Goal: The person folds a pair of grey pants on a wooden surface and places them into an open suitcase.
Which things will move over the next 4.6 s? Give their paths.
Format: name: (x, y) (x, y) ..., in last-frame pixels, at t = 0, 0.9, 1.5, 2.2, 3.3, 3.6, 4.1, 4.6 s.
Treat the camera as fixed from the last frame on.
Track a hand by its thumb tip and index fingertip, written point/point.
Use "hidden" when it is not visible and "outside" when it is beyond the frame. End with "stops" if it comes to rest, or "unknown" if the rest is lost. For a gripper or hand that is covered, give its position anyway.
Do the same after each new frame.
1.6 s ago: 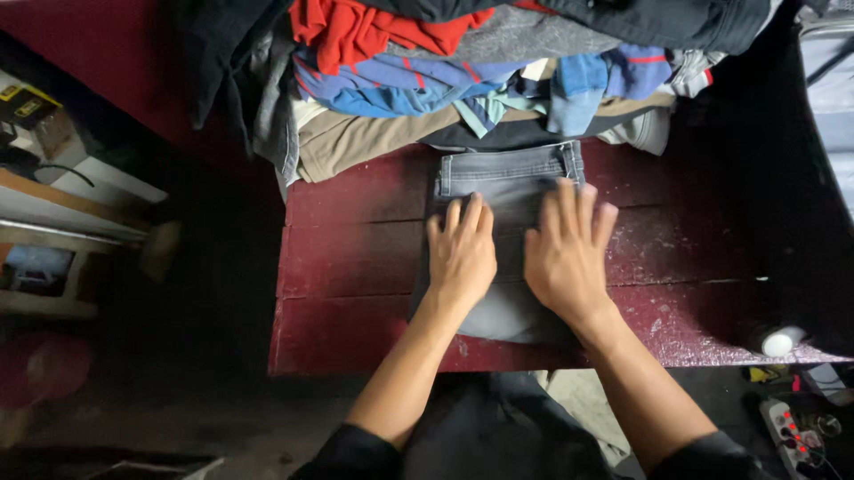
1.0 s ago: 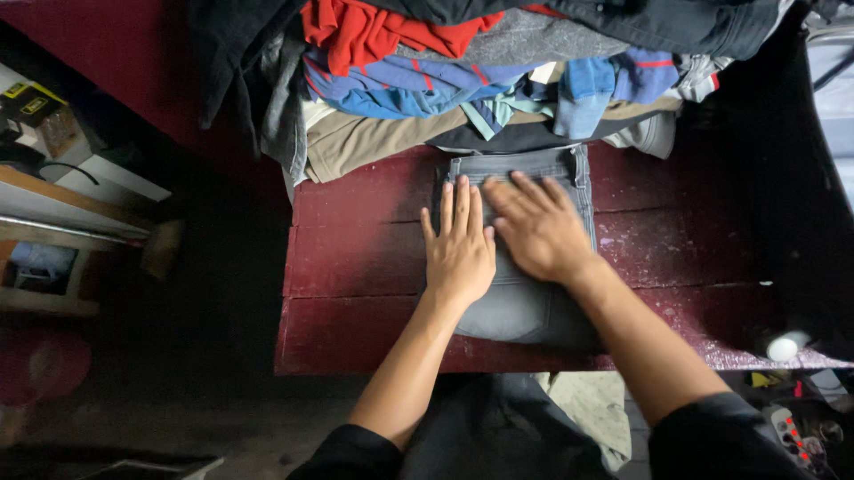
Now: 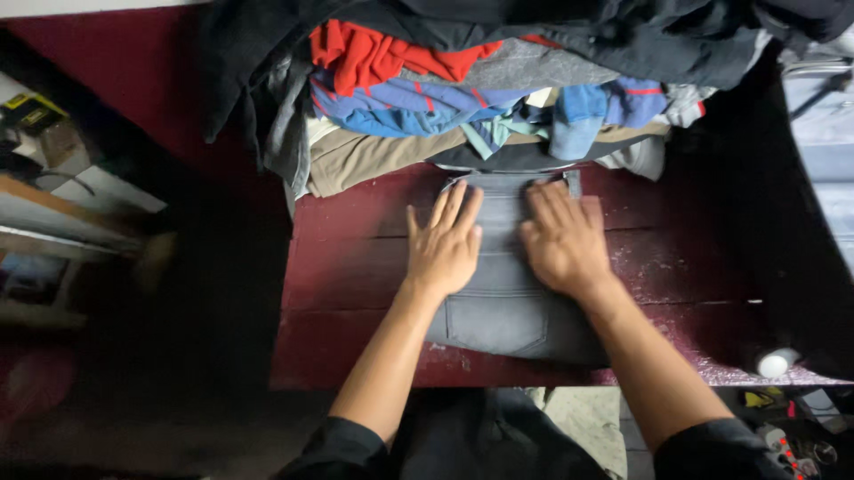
left hand: (479, 229)/(478, 192) (495, 277)/(489, 237) (498, 280)/(490, 240) (458, 270)/(430, 234) (473, 223)/(460, 179) (496, 221)/(502, 182) (483, 185)/(482, 167) (429, 226)/(409, 206)
right hand: (528, 228)/(535, 188) (503, 306)/(501, 262) (506, 303)/(505, 257) (542, 286)/(553, 243) (531, 231)/(546, 188) (508, 241)/(508, 199) (458, 302)/(472, 244) (504, 322)/(468, 269)

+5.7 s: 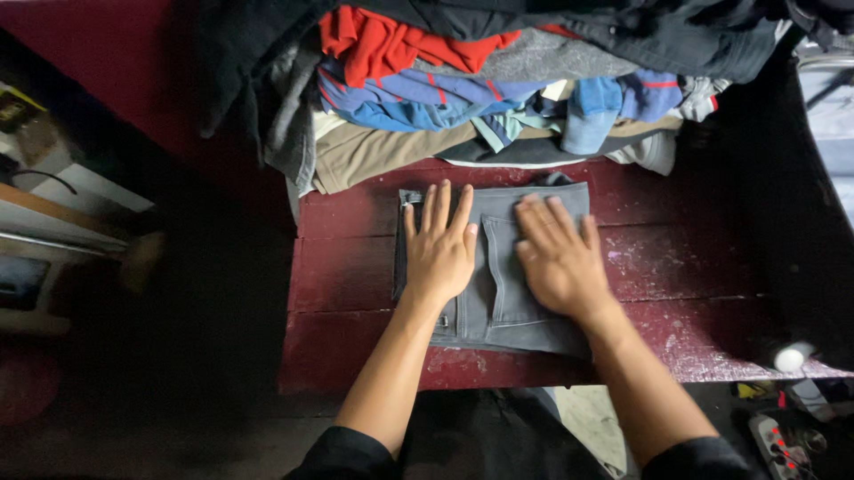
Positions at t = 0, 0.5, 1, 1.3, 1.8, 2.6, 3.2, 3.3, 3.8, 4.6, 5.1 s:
folded grey jeans: (495, 268) (495, 268) (495, 268) (495, 268) (495, 268) (500, 261) (500, 279) (501, 280) (518, 277) (852, 266) outside
left hand: (474, 227)/(467, 184) (469, 219)/(459, 179) (490, 255)/(483, 214) (537, 260)/(533, 221) (479, 229)/(466, 187) (491, 285)/(499, 250) (443, 257)/(409, 270) (449, 263)/(416, 281) (453, 250)/(429, 248) (699, 229)/(671, 216) outside/(823, 233)
right hand: (520, 244)/(525, 201) (506, 281)/(518, 235) (529, 277)/(538, 233) (525, 283)/(528, 237) (498, 268)/(505, 222) (558, 220)/(580, 211) (541, 255)/(572, 254) (539, 262)/(566, 260) (559, 259)/(572, 250) outside outside

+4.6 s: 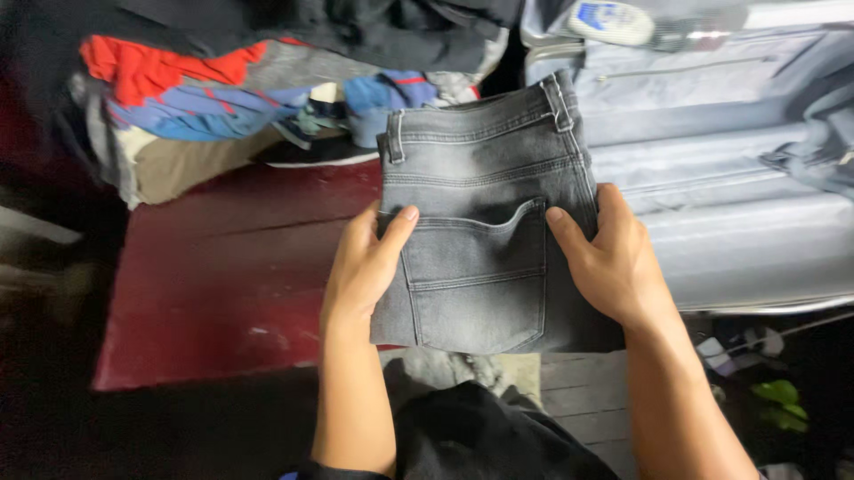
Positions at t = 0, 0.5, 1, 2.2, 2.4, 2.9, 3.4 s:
folded grey jeans: (487, 229) (630, 227) (694, 200) (650, 167) (648, 173) (659, 167) (666, 168)
left hand: (413, 211)/(415, 201) (554, 201)/(542, 198) (622, 155)/(600, 170) (563, 147)/(538, 139) (575, 134)/(551, 151) (585, 130)/(551, 131) (583, 124)/(558, 120)
right hand: (554, 214)/(591, 220) (685, 212)/(722, 226) (747, 189)/(777, 203) (681, 150)/(692, 149) (677, 147)/(691, 148) (684, 128)/(701, 128) (691, 126)/(707, 129)

